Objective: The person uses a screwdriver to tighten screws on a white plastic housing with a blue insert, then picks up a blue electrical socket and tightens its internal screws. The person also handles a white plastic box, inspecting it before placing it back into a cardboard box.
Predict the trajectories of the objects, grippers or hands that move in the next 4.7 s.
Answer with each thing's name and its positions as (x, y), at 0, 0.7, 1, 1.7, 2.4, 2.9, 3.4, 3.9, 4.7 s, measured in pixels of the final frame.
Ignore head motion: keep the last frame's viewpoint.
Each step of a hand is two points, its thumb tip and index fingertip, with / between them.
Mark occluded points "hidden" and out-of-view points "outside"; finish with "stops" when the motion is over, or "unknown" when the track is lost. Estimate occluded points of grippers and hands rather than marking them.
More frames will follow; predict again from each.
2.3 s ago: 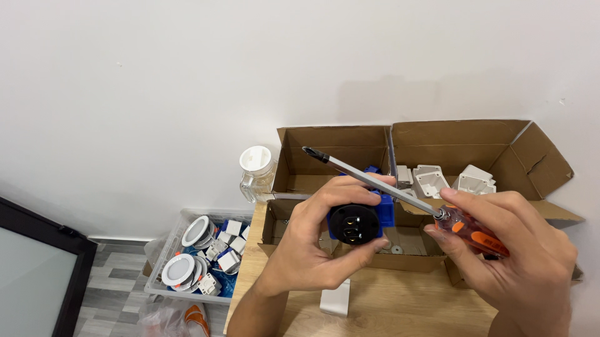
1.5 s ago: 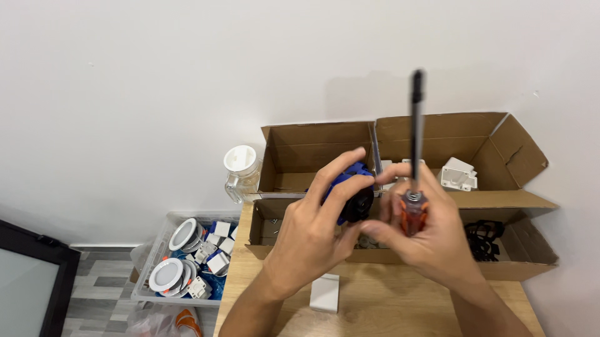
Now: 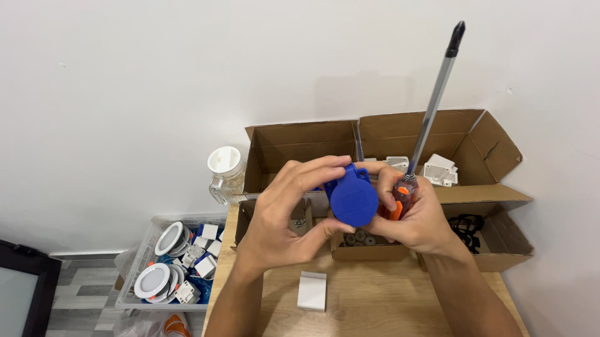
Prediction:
orange-handled screwdriver: (419, 150) (403, 163) (399, 166) (395, 170) (395, 170) (414, 168) (451, 180) (460, 179) (446, 154)
blue socket with flip lid and black back: (352, 197) (336, 203) (331, 205) (326, 204) (327, 207) (339, 210) (359, 229) (360, 222) (347, 187)
left hand: (356, 225)/(341, 172) (313, 217)/(325, 174) (304, 198)/(321, 175) (294, 162)/(309, 158) (298, 166)/(313, 162) (331, 217)/(325, 173) (355, 269)/(338, 191) (353, 259)/(336, 193) (333, 199)/(333, 184)
right hand: (357, 216)/(392, 210) (347, 229)/(382, 222) (345, 229)/(385, 225) (340, 237)/(380, 233) (338, 238)/(379, 233) (349, 239)/(389, 233) (365, 254)/(411, 242) (368, 250)/(414, 241) (366, 210)/(410, 215)

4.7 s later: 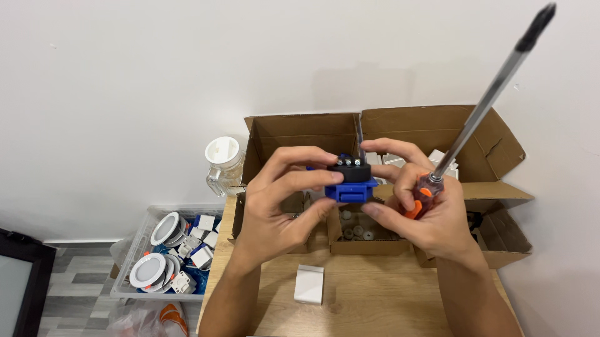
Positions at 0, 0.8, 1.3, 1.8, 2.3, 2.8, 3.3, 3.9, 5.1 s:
orange-handled screwdriver: (455, 150) (464, 161) (464, 175) (457, 174) (449, 172) (448, 173) (446, 174) (443, 176) (438, 156)
blue socket with flip lid and black back: (351, 181) (355, 188) (356, 194) (352, 193) (351, 191) (351, 191) (352, 191) (352, 192) (342, 173)
left hand: (337, 193)/(338, 178) (342, 204)/(339, 181) (344, 200)/(346, 184) (359, 219)/(349, 180) (359, 215)/(350, 179) (360, 214)/(349, 179) (362, 215)/(351, 178) (360, 213)/(352, 178) (341, 189)/(338, 148)
right hand: (369, 205)/(415, 212) (362, 222)/(416, 217) (360, 227)/(418, 223) (362, 223)/(412, 224) (358, 224)/(412, 225) (359, 224)/(410, 225) (359, 225)/(410, 226) (358, 222)/(405, 225) (368, 203)/(412, 210)

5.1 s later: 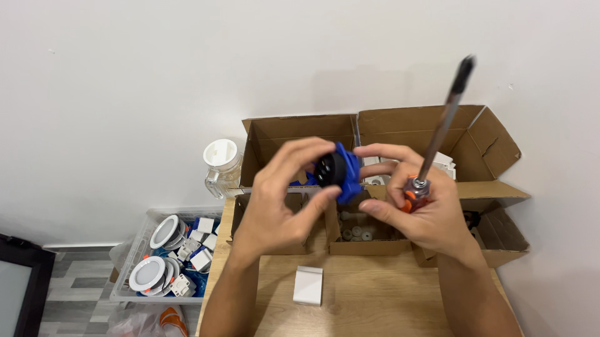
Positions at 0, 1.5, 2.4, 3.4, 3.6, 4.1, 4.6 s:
orange-handled screwdriver: (431, 154) (478, 132) (390, 184) (429, 170) (397, 168) (422, 188) (393, 181)
white plastic box: (307, 286) (316, 287) (361, 199) (358, 171) (359, 174) (353, 183) (361, 182)
left hand: (337, 188)/(333, 148) (306, 302)/(323, 285) (356, 230)/(360, 206) (344, 207)/(351, 157) (339, 202)/(359, 175) (347, 194)/(354, 152) (360, 211)/(349, 162)
right hand: (363, 201)/(407, 208) (467, 160)/(451, 163) (371, 210)/(361, 163) (389, 186)/(372, 199) (369, 188)/(366, 142) (369, 211)/(373, 146) (376, 201)/(368, 146)

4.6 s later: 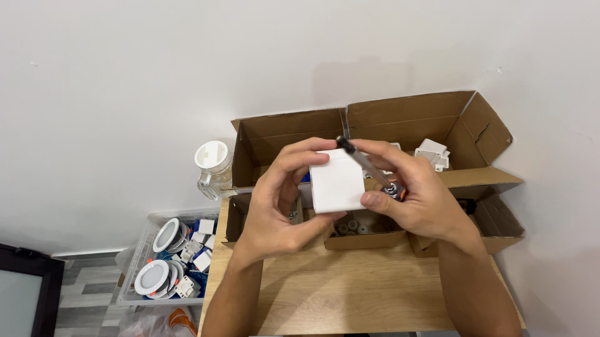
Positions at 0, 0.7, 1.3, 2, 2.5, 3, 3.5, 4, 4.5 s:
orange-handled screwdriver: (377, 176) (404, 185) (384, 186) (386, 201) (412, 196) (423, 180) (420, 191) (414, 209) (422, 204)
white plastic box: (337, 181) (338, 178) (340, 174) (341, 174) (354, 174) (355, 169) (352, 168) (347, 188) (337, 173)
left hand: (342, 209)/(326, 160) (332, 209)/(333, 147) (340, 210)/(317, 145) (331, 205)/(307, 156) (353, 224)/(324, 151) (343, 209)/(315, 151) (357, 217)/(322, 157) (352, 219)/(335, 154) (340, 211)/(316, 163)
right hand: (360, 197)/(351, 142) (354, 206)/(355, 149) (359, 199)/(355, 135) (363, 200)/(358, 127) (371, 195)/(370, 127) (386, 188)/(374, 124) (367, 199)/(375, 120) (356, 218)/(359, 162) (359, 204)/(368, 163)

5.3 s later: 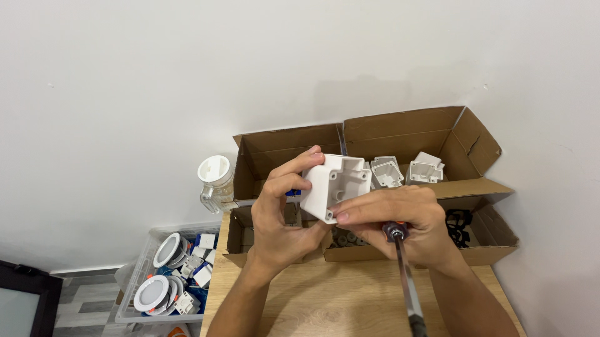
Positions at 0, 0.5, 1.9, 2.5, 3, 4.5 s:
orange-handled screwdriver: (401, 253) (391, 262) (395, 212) (388, 206) (377, 216) (417, 174)
white plastic box: (336, 187) (336, 190) (335, 187) (339, 190) (340, 188) (330, 199)
left hand: (340, 207)/(310, 187) (347, 218)/(321, 177) (344, 199)/(329, 180) (347, 203)/(336, 180) (346, 205)/(335, 177) (335, 224)/(312, 188)
right hand: (340, 227)/(340, 221) (339, 230)/(335, 224) (341, 230)/(344, 224) (344, 230)/(344, 223) (342, 227)/(342, 221) (370, 201)/(347, 164)

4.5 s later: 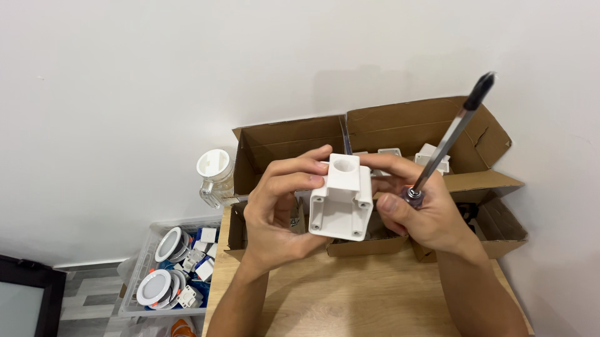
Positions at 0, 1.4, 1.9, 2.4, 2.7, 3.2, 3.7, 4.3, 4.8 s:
orange-handled screwdriver: (429, 168) (421, 164) (599, 171) outside outside (528, 175) (358, 290) (391, 297) (384, 292)
white plastic box: (340, 198) (335, 184) (395, 158) (424, 133) (422, 139) (415, 154) stops
left hand: (343, 223)/(318, 185) (336, 214)/(327, 146) (396, 181)/(392, 152) (405, 142)/(420, 129) (401, 134)/(418, 133) (356, 188)/(392, 179) outside (234, 233)/(236, 228) (200, 300)/(184, 293)
right hand: (379, 198)/(354, 158) (372, 203)/(380, 132) (514, 152)/(518, 112) (507, 156)/(531, 114) (517, 159)/(531, 121) (481, 184)/(457, 157) (377, 301)/(369, 285) (402, 307)/(402, 292) (391, 299)/(390, 289)

